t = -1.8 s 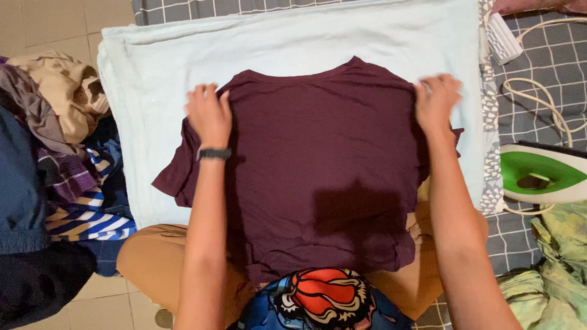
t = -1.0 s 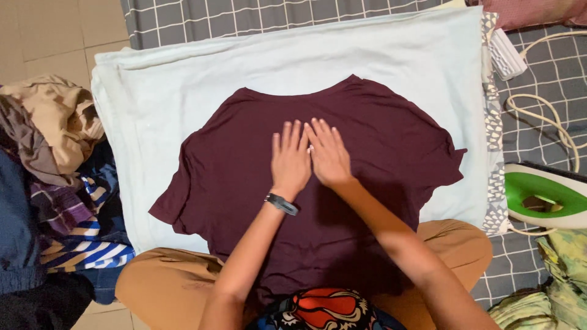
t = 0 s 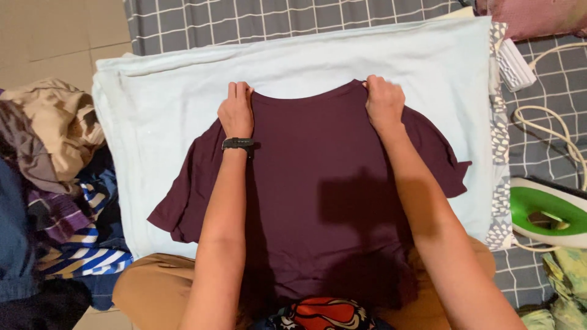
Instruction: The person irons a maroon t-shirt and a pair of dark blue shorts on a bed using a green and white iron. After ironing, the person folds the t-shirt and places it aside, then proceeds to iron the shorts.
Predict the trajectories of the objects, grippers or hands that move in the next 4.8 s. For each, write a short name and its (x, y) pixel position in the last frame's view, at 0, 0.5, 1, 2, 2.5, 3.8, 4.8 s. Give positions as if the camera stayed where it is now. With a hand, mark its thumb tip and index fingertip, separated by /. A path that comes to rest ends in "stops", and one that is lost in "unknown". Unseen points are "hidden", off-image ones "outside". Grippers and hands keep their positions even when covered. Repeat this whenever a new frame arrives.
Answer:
maroon t-shirt: (314, 191) (308, 188) (296, 182) (303, 186) (302, 180) (303, 179) (305, 184)
green and white iron: (548, 214) (548, 214) (548, 214) (371, 191) (370, 142) (352, 147) (323, 191)
left hand: (249, 87)/(244, 89) (282, 154)/(258, 129) (375, 187)/(358, 156) (366, 281)/(366, 248) (363, 281)/(367, 249) (314, 178)/(305, 149) (216, 105)/(209, 110)
right hand: (366, 81)/(372, 85) (341, 147)/(350, 118) (481, 220)/(546, 248) (370, 175)/(379, 144) (370, 121)/(374, 100) (346, 125)/(350, 103) (308, 178)/(299, 155)

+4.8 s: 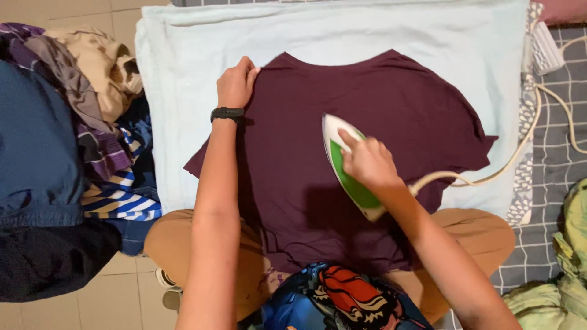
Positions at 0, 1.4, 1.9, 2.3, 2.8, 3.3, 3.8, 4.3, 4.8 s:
maroon t-shirt: (335, 160) (327, 150) (324, 149) (326, 152) (320, 145) (326, 147) (316, 150) (340, 146) (341, 148)
green and white iron: (358, 167) (333, 163) (318, 145) (323, 150) (328, 145) (304, 128) (360, 168) (364, 159) (347, 123)
left hand: (258, 68)/(250, 73) (228, 83)/(227, 89) (218, 106)/(207, 108) (199, 94)/(204, 95) (201, 114)/(194, 117) (186, 116)/(184, 118) (220, 107)/(211, 93) (295, 141)/(286, 107) (317, 162)/(320, 131)
right hand: (346, 152)/(340, 128) (311, 151)/(296, 130) (291, 134)/(277, 120) (297, 142)/(282, 129) (297, 136)/(283, 118) (277, 119)/(258, 103) (339, 159)/(325, 141) (348, 146)/(340, 122) (339, 102)/(339, 78)

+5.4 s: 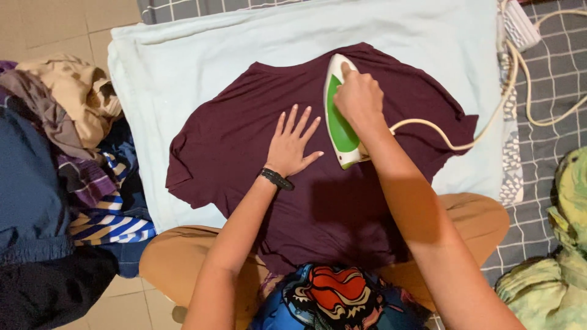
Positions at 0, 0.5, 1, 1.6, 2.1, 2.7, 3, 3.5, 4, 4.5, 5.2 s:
maroon t-shirt: (321, 158) (327, 159) (350, 171) (350, 171) (350, 171) (339, 161) (354, 161) (387, 148) (345, 152) (307, 45) (318, 133)
green and white iron: (348, 112) (410, 175) outside (549, 180) (551, 172) stops
left hand: (322, 152)/(317, 117) (365, 135)/(359, 106) (497, 176)/(488, 165) (527, 174)/(503, 151) (284, 154)/(265, 140) (281, 151)/(276, 140) (309, 186)/(294, 161) (257, 203)/(259, 185) (230, 193)/(247, 183) (116, 93)/(120, 59) (157, 205)/(163, 192)
right hand: (341, 86)/(345, 63) (406, 156)/(422, 122) outside (532, 190)/(564, 195) outside (298, 108)/(310, 89) (329, 103)/(317, 73) (506, 28)/outside (427, 138)/(425, 134) outside (500, 153)/(496, 134)

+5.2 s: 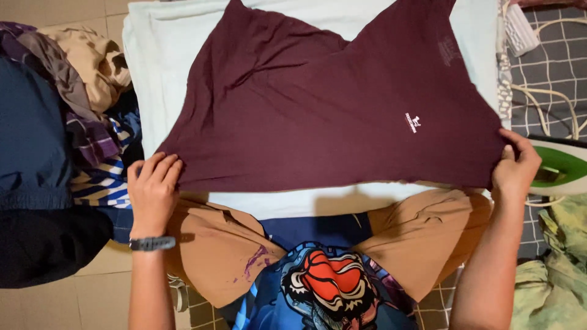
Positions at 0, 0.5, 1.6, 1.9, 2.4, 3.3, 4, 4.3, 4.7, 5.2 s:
maroon t-shirt: (330, 115) (334, 130) (304, 66) (300, 65) (309, 88) (305, 92) (308, 89) (306, 87) (314, 79) (318, 84)
left hand: (171, 174)/(178, 162) (208, 119)/(206, 111) (190, 54)/(159, 35) (186, 142)/(168, 147) (218, 143)/(207, 139) (385, 183)/(381, 174) (424, 193)/(456, 185) (421, 198)/(440, 174) (204, 137)/(178, 145) (188, 148)/(173, 145)
right hand: (503, 151)/(500, 132) (467, 106)/(474, 94) (431, 41)/(453, 14) (431, 124)/(446, 130) (449, 154)/(460, 141) (439, 175)/(453, 177) (486, 92)/(489, 84) (469, 100)/(479, 80) (443, 133)/(472, 118) (433, 158)/(451, 142)

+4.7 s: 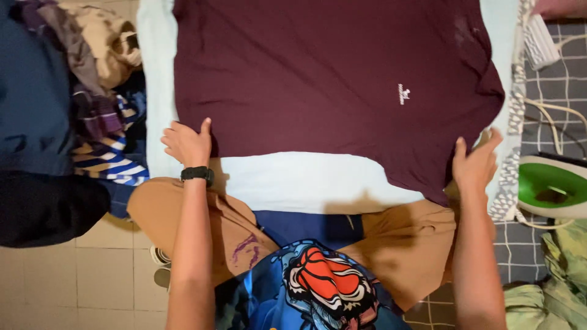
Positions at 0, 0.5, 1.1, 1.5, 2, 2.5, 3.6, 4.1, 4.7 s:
maroon t-shirt: (330, 73) (336, 78) (325, 109) (317, 107) (310, 104) (315, 101) (316, 61) (320, 67) (321, 119)
left hand: (208, 123)/(179, 129) (190, 134)/(175, 130) (178, 197)/(171, 171) (343, 171)/(349, 144) (384, 201)/(402, 186) (278, 179)/(291, 161) (167, 101)/(168, 110) (154, 100)/(149, 106) (250, 143)/(246, 143)
right hand: (460, 144)/(494, 132) (445, 169)/(467, 155) (458, 243)/(469, 209) (465, 145)/(481, 124) (486, 157)/(475, 136) (439, 201)/(426, 188) (472, 114)/(483, 115) (511, 116)/(515, 122) (480, 159)/(490, 164)

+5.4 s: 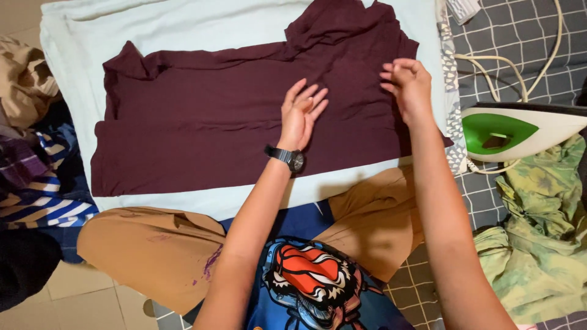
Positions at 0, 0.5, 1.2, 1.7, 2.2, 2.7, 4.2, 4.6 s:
maroon t-shirt: (261, 115) (260, 116) (274, 114) (266, 109) (272, 105) (268, 100) (262, 105) (256, 113)
left hand: (310, 99)/(306, 81) (317, 108)/(305, 101) (111, 146)/(111, 141) (99, 148)/(100, 137) (129, 77)/(95, 54) (83, 55)/(78, 55) (113, 165)/(94, 154) (284, 119)/(273, 109)
right hand: (397, 65)/(395, 63) (400, 88)/(408, 89) (316, 108)/(319, 95) (276, 114)/(284, 109) (356, 18)/outside outside (434, 131)/(445, 127) (384, 73)/(391, 64)

